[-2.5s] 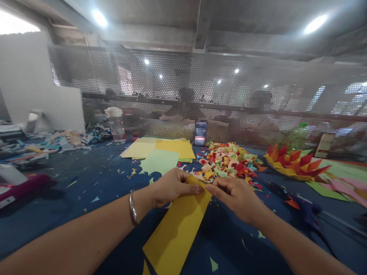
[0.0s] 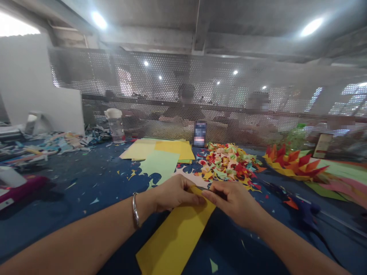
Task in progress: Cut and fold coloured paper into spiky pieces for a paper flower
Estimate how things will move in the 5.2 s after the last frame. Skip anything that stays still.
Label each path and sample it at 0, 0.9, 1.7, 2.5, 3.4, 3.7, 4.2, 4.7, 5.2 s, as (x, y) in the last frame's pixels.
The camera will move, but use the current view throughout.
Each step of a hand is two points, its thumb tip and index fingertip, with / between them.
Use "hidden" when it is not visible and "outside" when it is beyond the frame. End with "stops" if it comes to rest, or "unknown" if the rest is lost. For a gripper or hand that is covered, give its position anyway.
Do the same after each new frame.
yellow paper sheet: (175, 235) (173, 236) (144, 214) (150, 193) stops
thin yellow paper strip: hidden hidden hidden hidden (195, 163) (200, 169) (208, 182) (206, 184) (200, 179)
left hand: (206, 204)/(205, 203) (206, 209)/(201, 210) (177, 188)/(175, 188) (189, 195)/(191, 194) (197, 171)/(194, 174) (207, 182)/(206, 185) (209, 181)/(211, 186) (210, 180)/(203, 176) (211, 188)/(201, 177)
right hand: (206, 192)/(220, 203) (204, 194)/(219, 206) (209, 185)/(224, 196) (212, 189)/(228, 198) (213, 203)/(226, 206) (217, 185)/(209, 176) (217, 188)/(208, 186) (213, 193)/(205, 193) (211, 187)/(208, 187)

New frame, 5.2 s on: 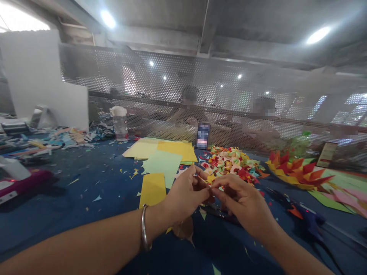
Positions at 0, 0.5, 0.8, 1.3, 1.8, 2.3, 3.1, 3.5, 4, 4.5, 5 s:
thin yellow paper strip: (205, 182) (207, 183) (208, 184) (209, 185) (209, 186) (206, 184) (212, 186) (212, 185) (213, 187) stops
left hand: (216, 191)/(206, 180) (215, 197)/(208, 181) (216, 199)/(210, 181) (214, 203)/(209, 183) (210, 201)/(210, 184) (213, 198)/(206, 181) (220, 190)/(213, 191) (220, 191)/(214, 194) (218, 195)/(213, 198) (222, 200)/(215, 194) (214, 206)/(211, 192)
right hand: (216, 191)/(213, 190) (215, 191)/(216, 190) (214, 189)/(218, 186) (215, 191)/(217, 187) (215, 188)/(217, 188) (219, 182)/(218, 183) (217, 186)/(217, 191) (217, 187)/(217, 191) (215, 189)/(217, 194) (216, 188)/(221, 194) (216, 188)/(220, 193)

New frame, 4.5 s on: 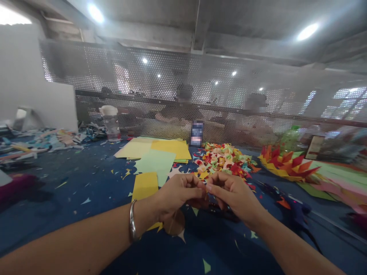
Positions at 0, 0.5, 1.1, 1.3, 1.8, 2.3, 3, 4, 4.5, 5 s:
thin yellow paper strip: (205, 183) (204, 184) (198, 179) (196, 177) (195, 175) (200, 180) (198, 183) (201, 186) (201, 193) (198, 199)
left hand: (211, 196)/(205, 191) (204, 202)/(201, 189) (202, 188)/(197, 181) (200, 184)/(195, 181) (199, 181)/(195, 182) (205, 187)/(201, 188) (204, 189)/(200, 186) (205, 188)/(201, 187) (204, 178)/(202, 192) (206, 184)/(201, 200)
right hand: (206, 185)/(211, 190) (206, 185)/(210, 189) (218, 172)/(221, 177) (218, 179)/(221, 183) (223, 195)/(223, 196) (230, 198)/(229, 200) (229, 203)/(229, 204) (222, 192)/(216, 188) (221, 195)/(216, 191) (219, 198)/(213, 197)

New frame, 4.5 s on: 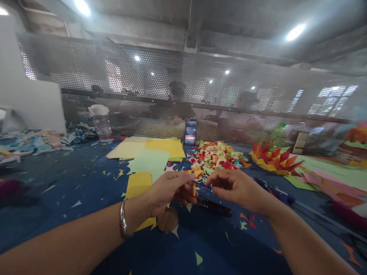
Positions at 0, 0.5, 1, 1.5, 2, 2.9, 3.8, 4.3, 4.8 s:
thin yellow paper strip: (194, 189) (191, 196) (188, 197) (189, 199) (190, 193) (194, 193) (186, 181) (188, 180) (189, 176)
left hand: (196, 175)/(195, 189) (199, 181)/(194, 197) (199, 190)/(193, 197) (201, 195)/(196, 194) (198, 178)/(199, 184) (196, 200)/(196, 191) (195, 194)/(192, 180) (191, 180)/(187, 176) (190, 178)/(187, 177)
right hand: (213, 191)/(208, 188) (211, 194)/(205, 193) (212, 197)/(206, 195) (207, 195)/(209, 200) (207, 193)/(209, 198) (206, 197)/(206, 200) (207, 189)/(208, 193) (210, 185)/(210, 190) (219, 187)/(222, 192)

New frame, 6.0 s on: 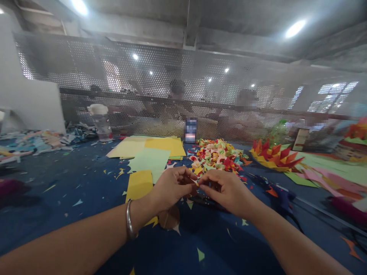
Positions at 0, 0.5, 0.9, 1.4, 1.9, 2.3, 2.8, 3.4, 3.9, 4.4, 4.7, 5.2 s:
thin yellow paper strip: (196, 182) (194, 180) (196, 182) (196, 216) stops
small green paper scrap: (189, 195) (189, 195) (189, 195) (189, 195) (193, 199) (193, 197) (194, 180) (197, 176) (204, 177) (203, 181) (200, 183) (198, 185)
left hand: (199, 188)/(196, 181) (196, 187)/(196, 179) (194, 193)/(200, 182) (191, 191)/(188, 189) (193, 205)/(191, 194) (191, 198)/(191, 194) (191, 178)/(188, 182) (196, 175)/(189, 177) (202, 187)/(197, 180) (201, 185)/(198, 177) (199, 184)/(197, 180) (197, 184)/(195, 181)
right hand: (203, 187)/(200, 190) (203, 185)/(201, 189) (205, 184)/(201, 187) (208, 183)/(204, 186) (207, 185)/(204, 189) (204, 188)/(202, 191) (199, 182)/(199, 187) (201, 179)/(202, 186) (205, 180)/(205, 184) (205, 183)/(205, 186) (205, 185)/(205, 188) (204, 187)/(204, 190)

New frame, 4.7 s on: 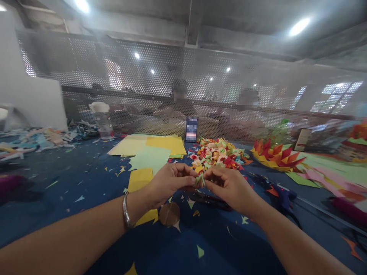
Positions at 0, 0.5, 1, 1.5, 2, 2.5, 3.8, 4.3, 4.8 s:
small green paper scrap: (200, 180) (199, 182) (196, 198) (198, 185) (201, 177) stops
left hand: (199, 182)/(198, 178) (197, 182)/(196, 179) (194, 193)/(198, 185) (193, 178)/(197, 171) (195, 181)/(200, 181) (197, 183)/(198, 181) stops
right hand: (206, 183)/(205, 186) (204, 185)/(204, 188) (201, 200)/(192, 192) (201, 187)/(199, 185) (206, 181)/(204, 179) stops

